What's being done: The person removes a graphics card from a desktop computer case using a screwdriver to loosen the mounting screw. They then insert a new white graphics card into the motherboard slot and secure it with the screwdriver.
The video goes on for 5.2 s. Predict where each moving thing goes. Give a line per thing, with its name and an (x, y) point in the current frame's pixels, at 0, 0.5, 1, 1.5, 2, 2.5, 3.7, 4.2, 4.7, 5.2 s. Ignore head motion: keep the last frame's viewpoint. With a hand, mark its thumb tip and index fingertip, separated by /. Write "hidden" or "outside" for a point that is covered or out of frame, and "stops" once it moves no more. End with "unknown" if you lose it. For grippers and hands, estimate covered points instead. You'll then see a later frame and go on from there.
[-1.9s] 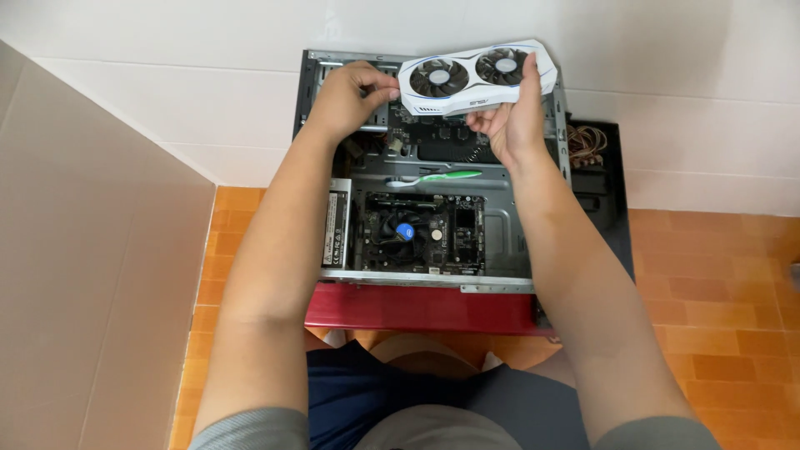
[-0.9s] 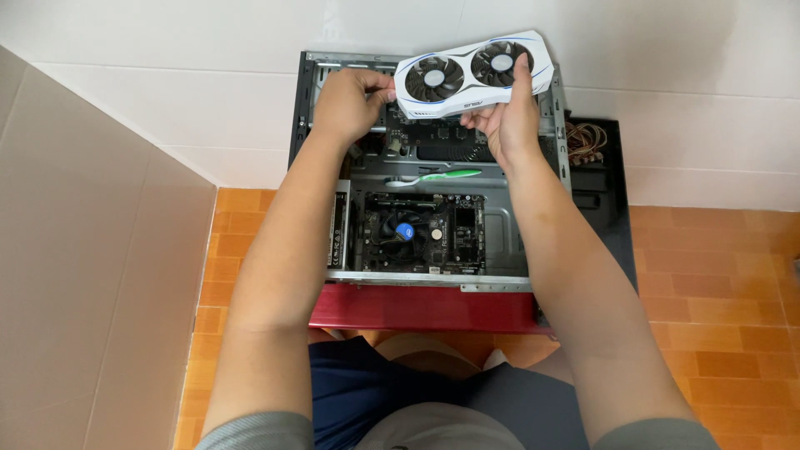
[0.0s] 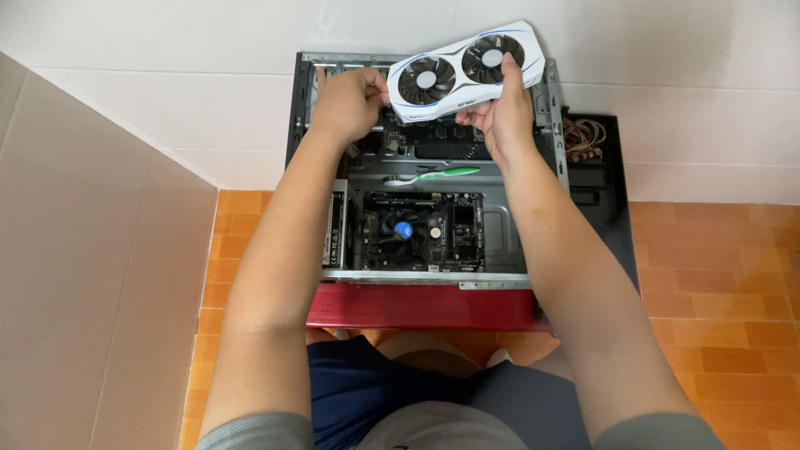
white dual-fan graphics card cooler: (462, 72) (467, 68) (481, 64) (501, 76) (524, 93) (529, 95) (515, 99) (508, 109) (517, 103) (604, 89)
black graphics card circuit board: (431, 125) (431, 125) (431, 125) (431, 125) (440, 117) (439, 111) (424, 74) (427, 77) (432, 64) (552, 30)
left hand: (384, 97)/(388, 102) (387, 93)/(390, 97) (401, 86)/(399, 73) (432, 152)/(418, 82) (440, 156)/(426, 78) (436, 151)/(431, 68) (417, 116)/(410, 38) (418, 126)/(414, 43) (432, 122)/(403, 26) (380, 74)/(350, 13)
right hand: (507, 57)/(473, 70) (511, 55)/(472, 69) (532, 56)/(486, 61) (555, 56)/(505, 49) (564, 60)/(530, 47) (561, 58)/(533, 45) (562, 47)/(519, 41) (540, 55)/(504, 54) (556, 49)/(522, 44) (679, 47)/(640, 21)

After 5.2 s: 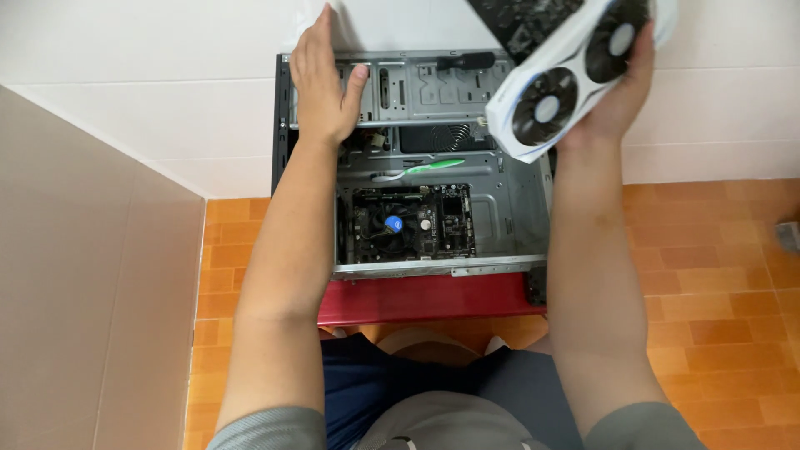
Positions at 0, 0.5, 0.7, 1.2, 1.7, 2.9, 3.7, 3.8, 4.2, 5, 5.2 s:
white dual-fan graphics card cooler: (576, 71) (665, 188) (643, 206) (607, 200) (596, 198) (635, 187) (559, 141) (558, 142) (561, 146) (558, 136) (556, 141)
black graphics card circuit board: (522, 18) (636, 85) (616, 117) (568, 142) (559, 145) (562, 157) hidden hidden hidden hidden hidden
left hand: (360, 69)/(327, 12) (356, 62)/(325, 12) (358, 61)/(326, 12) (361, 60)/(332, 14) (362, 59)/(334, 14) (358, 57)/(334, 14) (360, 56)/(342, 17) (360, 56)/(344, 18) (360, 57)/(345, 20) stops
right hand: (642, 27)/(605, 4) (722, 171)/(707, 142) (688, 192)/(665, 171) (638, 187)/(618, 174) (618, 186)/(606, 175) (668, 152)/(633, 145) (562, 102)/(560, 115) (559, 108)/(561, 112) (561, 112)/(568, 111) (539, 135)/(558, 132) (543, 115)/(574, 123)

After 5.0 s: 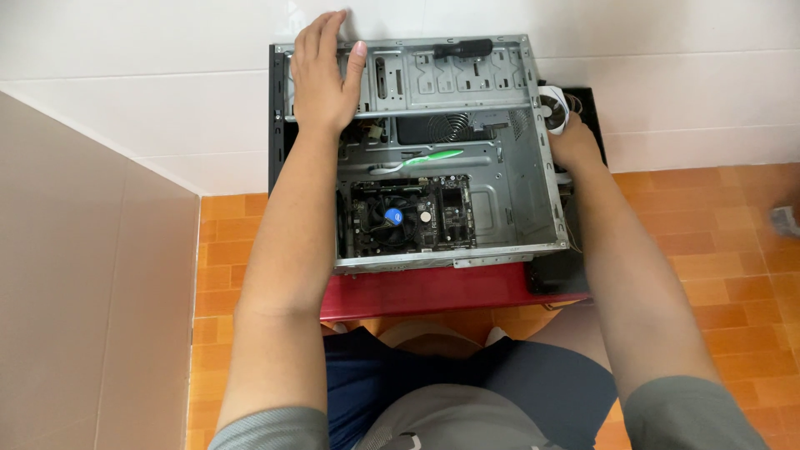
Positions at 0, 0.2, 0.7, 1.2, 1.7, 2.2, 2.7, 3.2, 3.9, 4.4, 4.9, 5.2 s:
green and white toothbrush: (416, 160) (416, 160) (416, 160) (416, 160) (416, 160) (423, 158) (432, 159) (450, 138) (448, 133) (448, 133) (448, 133) hidden
black-handled screwdriver: (462, 49) (462, 49) (462, 49) (462, 49) (462, 49) (462, 49) (462, 49) (462, 49) (461, 49) (463, 38) (471, 83) (441, 125)
left hand: (357, 47)/(345, 15) (356, 46)/(344, 14) (359, 45)/(349, 18) (395, 64)/(391, 47) (436, 159)/(424, 159) (397, 160)/(400, 164) (405, 157)/(403, 161) (425, 139)/(427, 141) (444, 159)/(447, 142) (420, 56)/(413, 91) (391, 25)/(416, 69) (440, 146)/(445, 138)
right hand: (537, 125)/(556, 122) (542, 104)/(572, 112) (545, 1)/(531, 11) (476, 57)/(472, 45) (470, 56)/(474, 45) (467, 57)/(471, 42) (466, 64)/(471, 40) (464, 61)/(469, 38) (464, 66)/(467, 41) (469, 53)/(475, 39) (473, 46)/(478, 47) (421, 106)/(427, 101)

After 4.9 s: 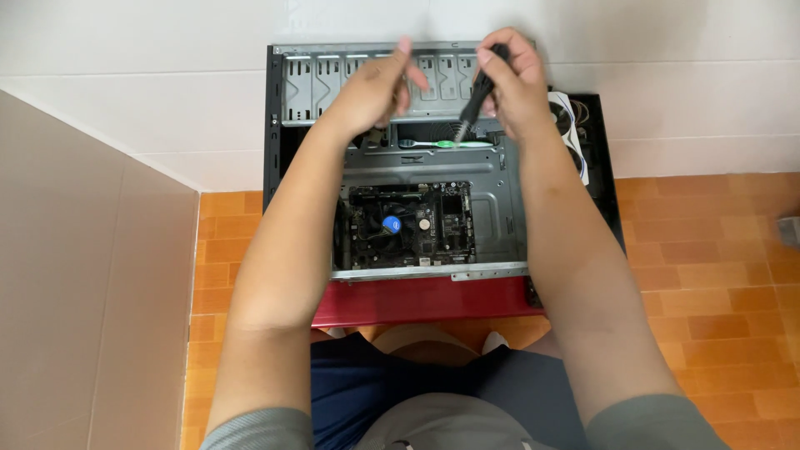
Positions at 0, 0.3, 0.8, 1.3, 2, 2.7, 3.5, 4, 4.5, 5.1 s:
black-handled screwdriver: (478, 95) (445, 137) (438, 164) (442, 164) (443, 163) (442, 167) (441, 168) (442, 169) (442, 165) (446, 163)
left hand: (395, 32)/(421, 77) (443, 156)/(449, 146) (435, 191)/(433, 182) (442, 186)/(437, 177) (440, 188)/(434, 180) (447, 188)/(441, 176) (446, 189)/(439, 174) (446, 187)/(435, 175) (450, 185)/(439, 172) (444, 183)/(436, 169)
right hand: (480, 54)/(486, 54) (425, 114)/(431, 110) (433, 178)/(433, 172) (439, 185)/(437, 176) (438, 186)/(437, 179) (439, 175)/(449, 167) (443, 179)/(446, 167) (447, 183)/(445, 167) (450, 180)/(450, 168) (445, 173)/(444, 166)

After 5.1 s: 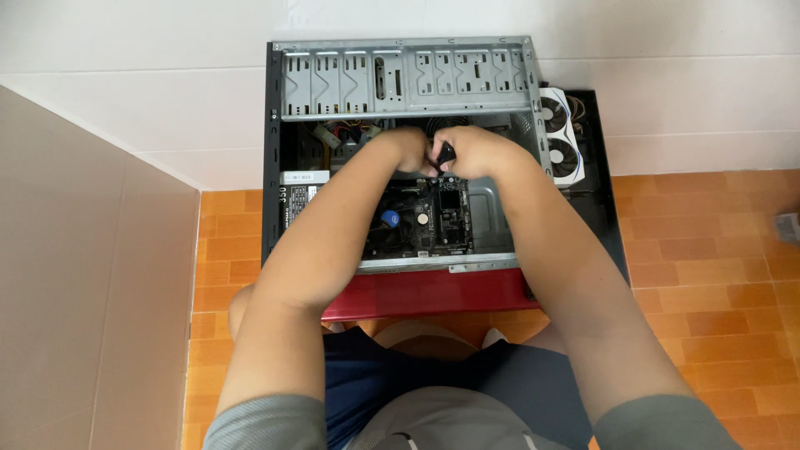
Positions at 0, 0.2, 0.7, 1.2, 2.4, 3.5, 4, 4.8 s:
left hand: (441, 178)/(434, 164) (407, 170)/(398, 163) (552, 423)/(627, 354) (552, 431)/(608, 388) (570, 430)/(582, 419) (445, 180)/(436, 167) (449, 186)/(437, 162) (435, 188)/(427, 165)
right hand: (442, 166)/(441, 160) (441, 167)/(441, 154) (433, 144)/(453, 139) (437, 141)/(450, 138) (434, 148)/(437, 143) (429, 155)/(444, 145) (433, 157)/(442, 148) (438, 154)/(429, 145)

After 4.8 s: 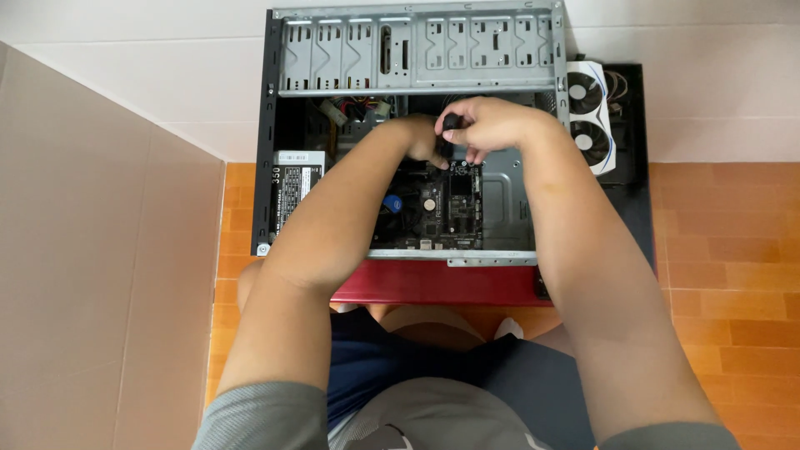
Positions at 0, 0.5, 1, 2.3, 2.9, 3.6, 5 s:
right hand: (444, 133)/(437, 122) (435, 130)/(436, 131) (445, 131)/(437, 131) (455, 137)/(447, 126) (454, 140)/(447, 124) (457, 144)/(444, 133) (448, 153)/(444, 129)

